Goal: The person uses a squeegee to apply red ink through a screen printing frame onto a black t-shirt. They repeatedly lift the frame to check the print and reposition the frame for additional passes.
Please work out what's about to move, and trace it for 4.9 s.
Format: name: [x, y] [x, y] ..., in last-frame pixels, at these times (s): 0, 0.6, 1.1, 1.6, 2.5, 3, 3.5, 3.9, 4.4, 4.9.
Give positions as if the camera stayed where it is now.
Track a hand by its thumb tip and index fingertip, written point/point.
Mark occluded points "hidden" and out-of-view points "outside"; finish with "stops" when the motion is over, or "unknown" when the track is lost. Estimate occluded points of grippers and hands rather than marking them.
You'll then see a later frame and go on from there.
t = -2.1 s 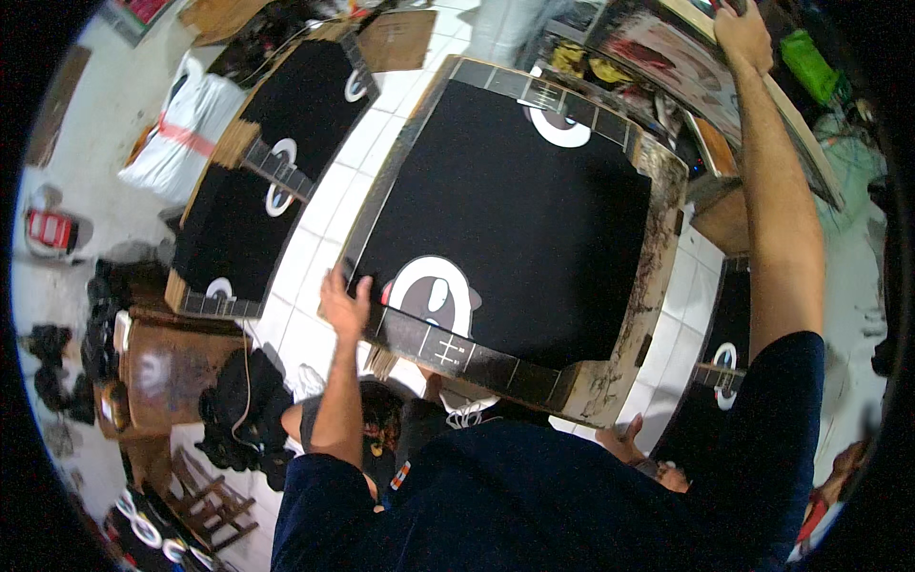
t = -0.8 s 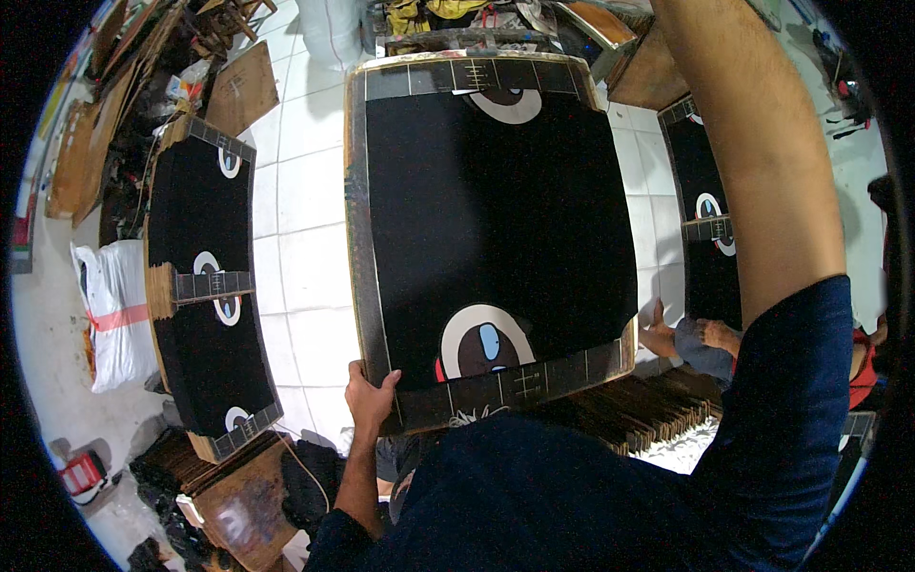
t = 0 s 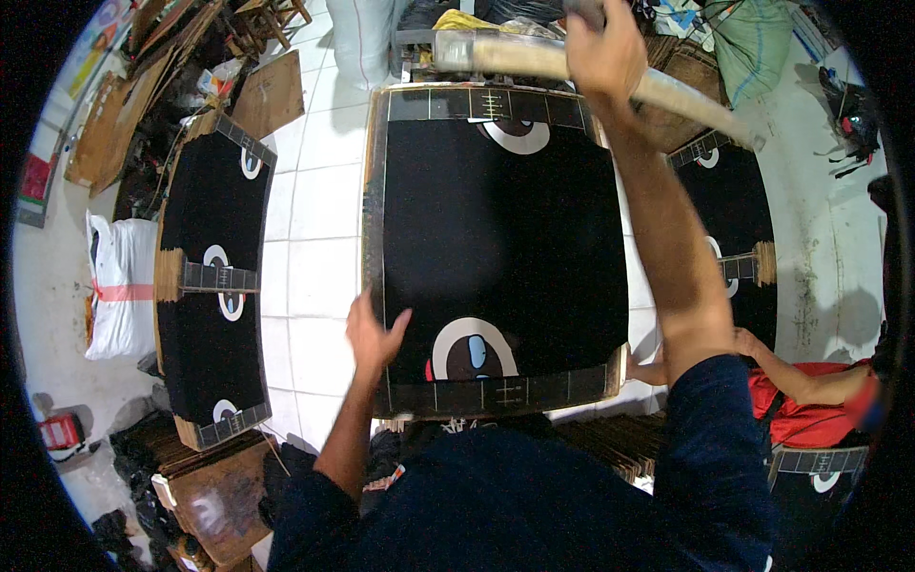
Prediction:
hinged screen printing frame: [608, 71] [539, 154] [528, 151] [529, 153] [525, 153] [533, 150] [569, 49] [544, 26] [560, 19] [572, 25]
small squeegee: [583, 11] [508, 126] [500, 140] [504, 152] [492, 128] [529, 181] outside outside outside hidden
board with black printed shirt fabric: hidden hidden hidden hidden hidden hidden hidden [373, 302] [357, 298] [301, 331]
left hand: [408, 314]/[370, 287] [474, 250]/[429, 227] [480, 266]/[439, 223] [483, 267]/[440, 223] [475, 260]/[449, 223] [483, 236]/[454, 201] [357, 290]/[350, 291] [389, 387]/[384, 378] [344, 402]/[343, 399] [279, 338]/[276, 333]
right hand: [580, 11]/outside [513, 131]/[508, 116] [510, 138]/[497, 126] [518, 152]/[508, 139] [503, 133]/[493, 118] [543, 184]/[535, 164] outside outside outside outside

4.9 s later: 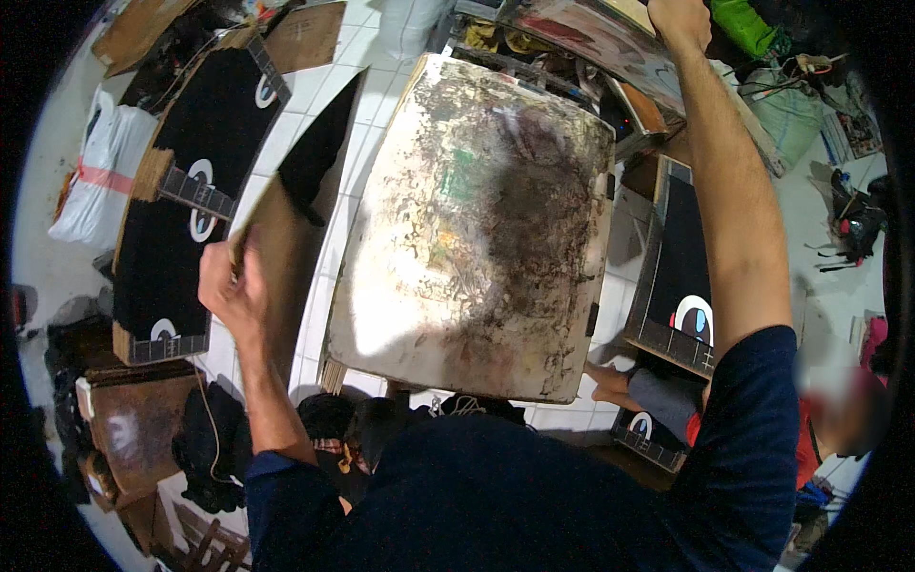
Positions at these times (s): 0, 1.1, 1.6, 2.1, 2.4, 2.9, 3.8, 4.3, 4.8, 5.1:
hinged screen printing frame: [629, 46] [653, 71] [672, 92] [664, 78] [658, 68] [564, 160] [545, 163] stops
small squeegee: hidden hidden hidden hidden hidden [543, 160] [508, 102] [518, 142] [515, 111] [519, 145]
board with black printed shirt fabric: [293, 214] [480, 223] [481, 240] [488, 240] [475, 239] stops
left hand: [252, 240]/[252, 233] [305, 312]/[311, 335] [336, 339]/[310, 325] [340, 331]/[309, 318] [360, 294]/[326, 274] [430, 196]/[444, 212] [461, 248]/[432, 199] [463, 243]/[439, 193] stops
right hand: outside outside outside outside [671, 12]/[678, 6] [546, 159]/[551, 147] [516, 111]/[510, 93] [530, 144]/[523, 132] [521, 119]/[516, 102] [527, 150]/[521, 132]

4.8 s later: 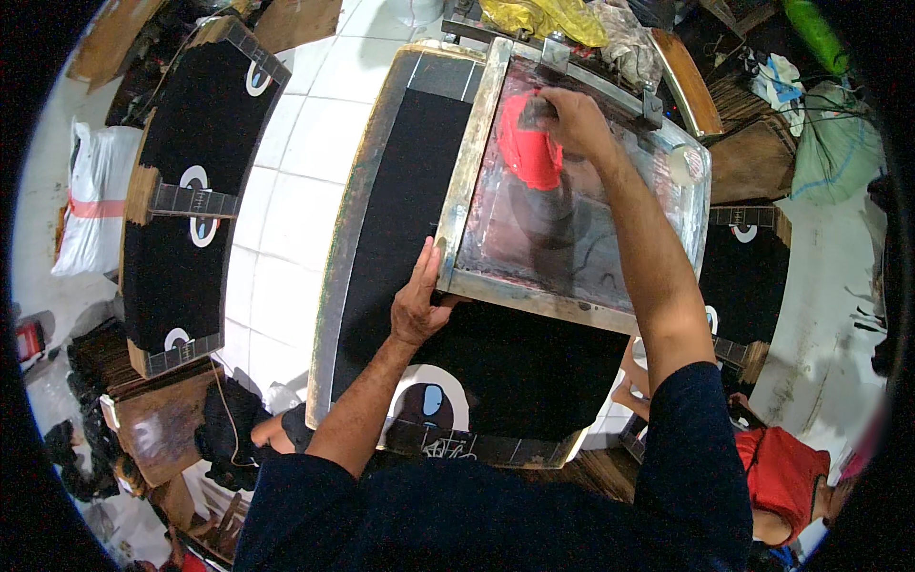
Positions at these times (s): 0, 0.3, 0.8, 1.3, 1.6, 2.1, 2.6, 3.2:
hinged screen printing frame: [575, 189] [574, 187] [610, 212] [698, 84] [672, 54] [676, 51] [710, 48] [720, 79]
small squeegee: [538, 113] [541, 164] [580, 248] [776, 27] [796, 14] hidden hidden hidden
board with black printed shirt fabric: hidden hidden hidden hidden [355, 272] [354, 283] [274, 295] [425, 396]
left hand: [465, 293]/[436, 245] [465, 293]/[438, 244] [487, 281]/[450, 221] [318, 272]/[314, 276] [343, 372]/[341, 362] [308, 381]/[309, 373] [224, 291]/[218, 280] [557, 503]/[573, 491]
right hand: [545, 124]/[540, 102] [551, 170]/[545, 146] [588, 257]/[598, 235] [775, 41]/[792, 26] unknown

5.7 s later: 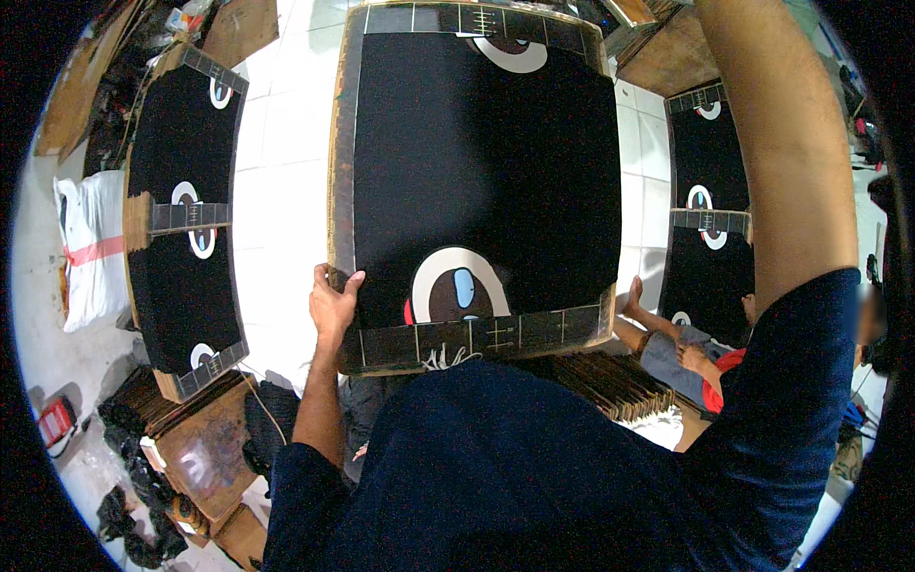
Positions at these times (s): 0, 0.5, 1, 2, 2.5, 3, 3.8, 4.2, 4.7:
hinged screen printing frame: hidden hidden outside hidden hidden [718, 99] [530, 79] [522, 78] [520, 74]
small squeegee: hidden hidden hidden hidden hidden hidden [475, 25] [480, 43] [495, 64]
board with black printed shirt fabric: [483, 179] [477, 184] [479, 169] [486, 158] [482, 177] stops
left hand: [361, 272]/[327, 267] [356, 273]/[325, 270] [364, 243]/[326, 236] [527, 53]/[503, 23] [447, 3]/[436, 3] [390, 13]/[431, 12] [462, 180]/[416, 138] stops

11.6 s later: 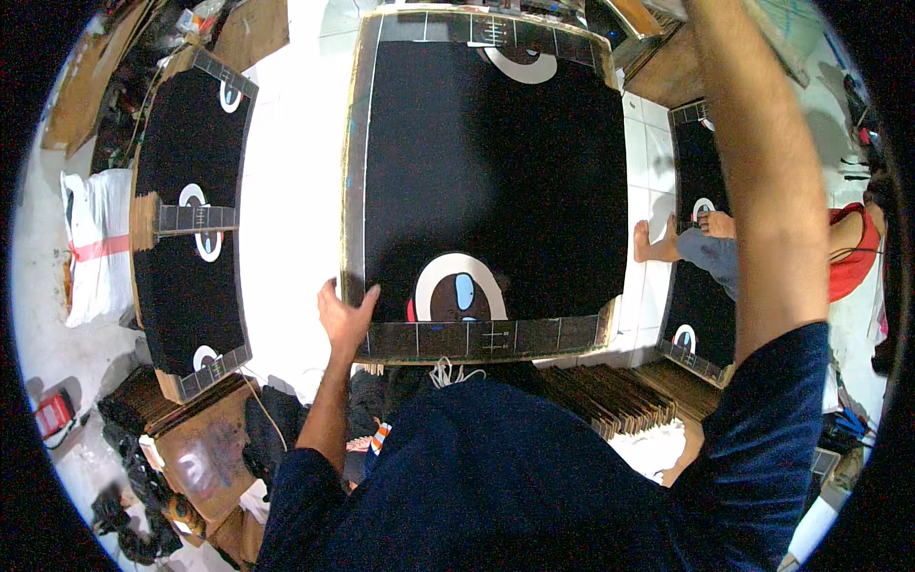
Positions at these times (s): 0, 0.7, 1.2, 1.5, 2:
hinged screen printing frame: [779, 43] [540, 83] [536, 89] stops
small squeegee: hidden [500, 57] [492, 61] [479, 33] [501, 63]
left hand: [378, 284]/[335, 273] [447, 172]/[411, 163] [463, 202]/[425, 155] [462, 199]/[425, 153] [467, 186]/[428, 145]

